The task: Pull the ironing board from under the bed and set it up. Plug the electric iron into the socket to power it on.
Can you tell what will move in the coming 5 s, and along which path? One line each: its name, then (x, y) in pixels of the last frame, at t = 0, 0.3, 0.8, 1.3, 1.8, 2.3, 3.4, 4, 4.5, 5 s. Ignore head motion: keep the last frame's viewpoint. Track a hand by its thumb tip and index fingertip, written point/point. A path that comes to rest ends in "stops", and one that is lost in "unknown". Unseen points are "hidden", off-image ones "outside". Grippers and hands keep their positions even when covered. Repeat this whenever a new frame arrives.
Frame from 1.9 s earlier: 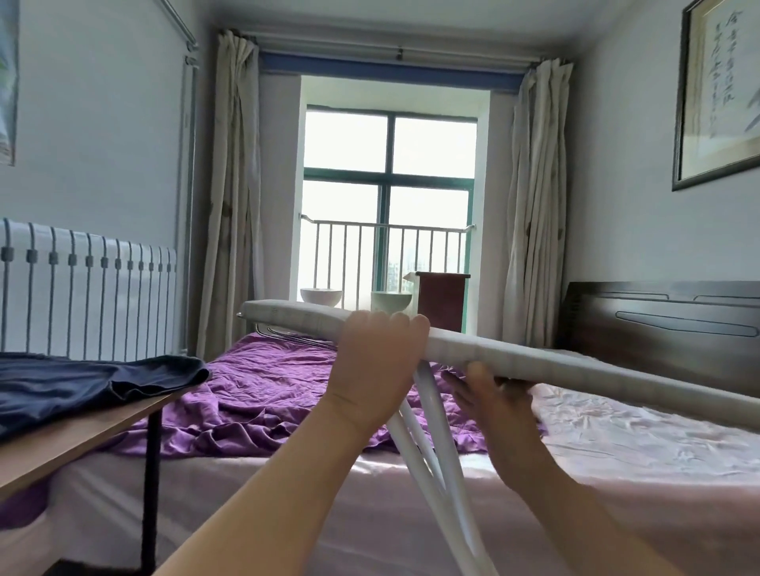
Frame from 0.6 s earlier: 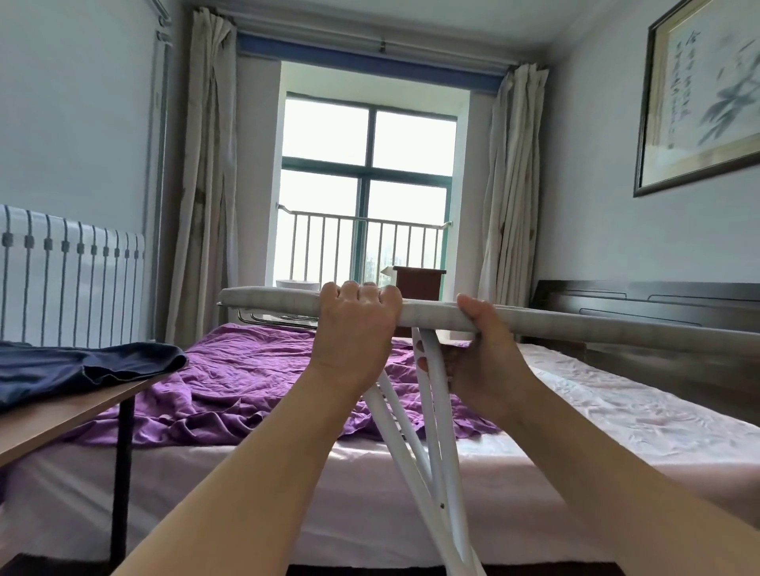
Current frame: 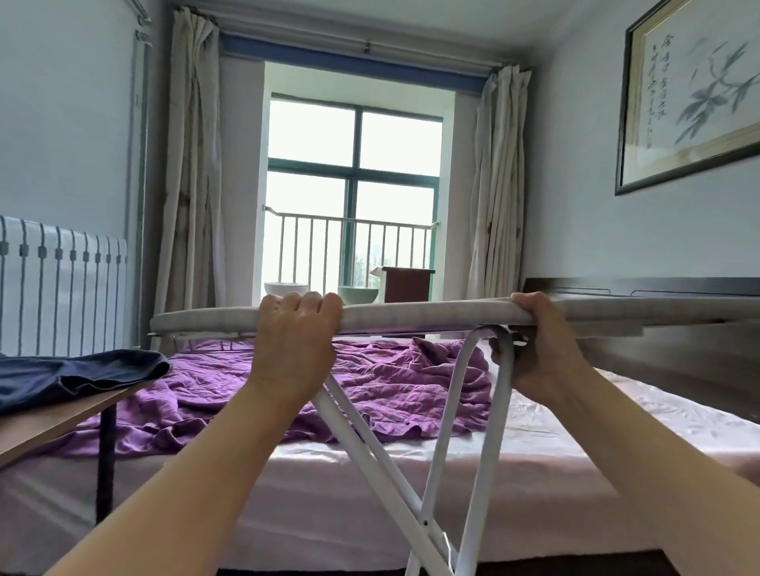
grey ironing board with white legs: (463, 314) (451, 335) (450, 346) (462, 374) stops
left hand: (303, 348)/(317, 323) (302, 345)/(315, 332) (318, 359)/(331, 336) (327, 389)/(344, 376) (313, 402)/(330, 382) (367, 352)/(357, 328) (386, 208)/(385, 191) outside outside outside
right hand: (503, 299)/(500, 315) (500, 332)/(499, 340) (513, 354)/(510, 365) (524, 373)/(516, 381) (476, 383)/(498, 397) (392, 349)/(410, 330) (395, 195)/(420, 196) outside outside outside

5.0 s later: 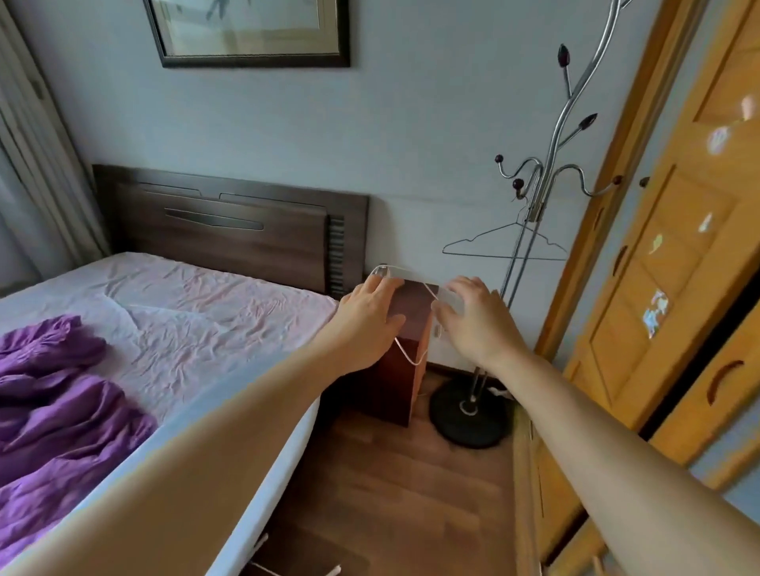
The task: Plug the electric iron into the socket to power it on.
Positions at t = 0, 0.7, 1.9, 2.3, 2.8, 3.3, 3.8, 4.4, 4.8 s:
iron's white power plug with cord: (368, 311) (368, 311) (368, 311) (367, 312) (397, 267) (451, 299) (454, 331) (447, 339) (446, 338)
left hand: (401, 312)/(401, 277) (393, 249)/(394, 232) (362, 299)/(359, 290) (357, 313)/(358, 302) (394, 300)/(395, 287) (444, 316)/(446, 298) (445, 335)/(441, 325) (440, 342)/(438, 333) (439, 343)/(437, 334)
right hand: (434, 298)/(444, 281) (418, 243)/(421, 241) (371, 297)/(368, 297) (369, 304)/(364, 306) (395, 265)/(395, 265) (450, 300)/(451, 308) (449, 332)/(450, 334) (444, 339)/(445, 347) (444, 339)/(445, 346)

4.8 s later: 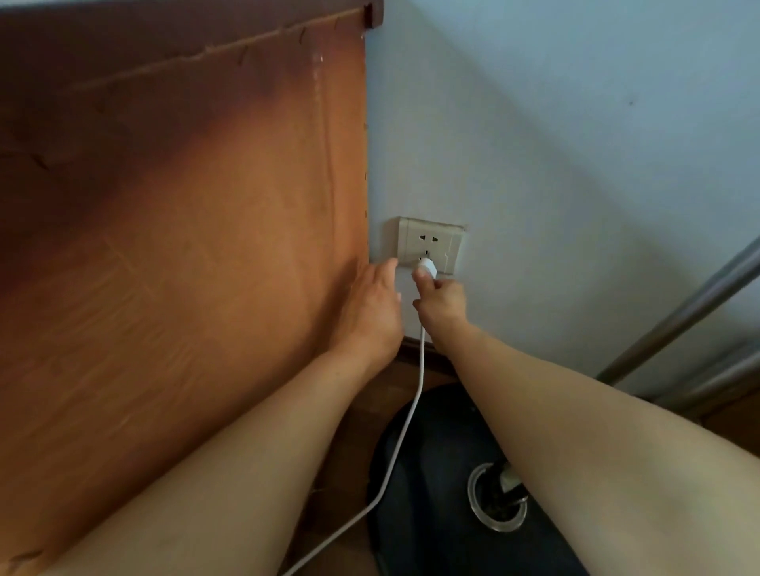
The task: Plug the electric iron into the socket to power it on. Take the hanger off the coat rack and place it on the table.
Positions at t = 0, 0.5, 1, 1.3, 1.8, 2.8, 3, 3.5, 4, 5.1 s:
iron's white power plug with cord: (427, 267) (424, 261) (427, 253) (428, 252) (410, 200) hidden hidden hidden hidden hidden
left hand: (394, 286)/(390, 251) (400, 289)/(396, 255) (395, 282)/(395, 245) (390, 279)/(395, 233) (408, 218)/(413, 164) unknown
right hand: (420, 268)/(423, 296) (419, 258)/(417, 282) (420, 250)/(410, 263) (414, 245)/(412, 267) (443, 204)/(421, 229) unknown

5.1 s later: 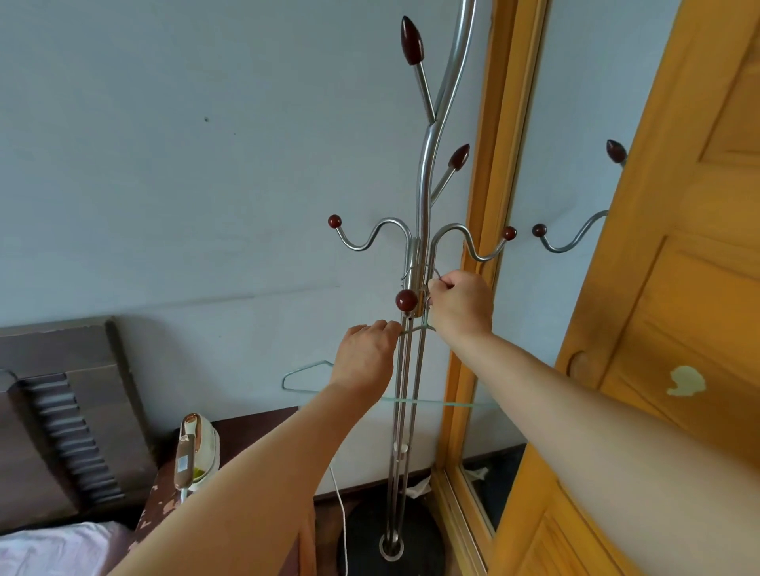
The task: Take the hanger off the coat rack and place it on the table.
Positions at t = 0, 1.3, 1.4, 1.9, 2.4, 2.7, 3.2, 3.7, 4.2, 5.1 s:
wire clothes hanger: (404, 366) outside outside hidden hidden hidden hidden hidden hidden hidden
left hand: (378, 336)/(394, 327) outside outside unknown
right hand: (437, 272)/(431, 292) outside outside unknown

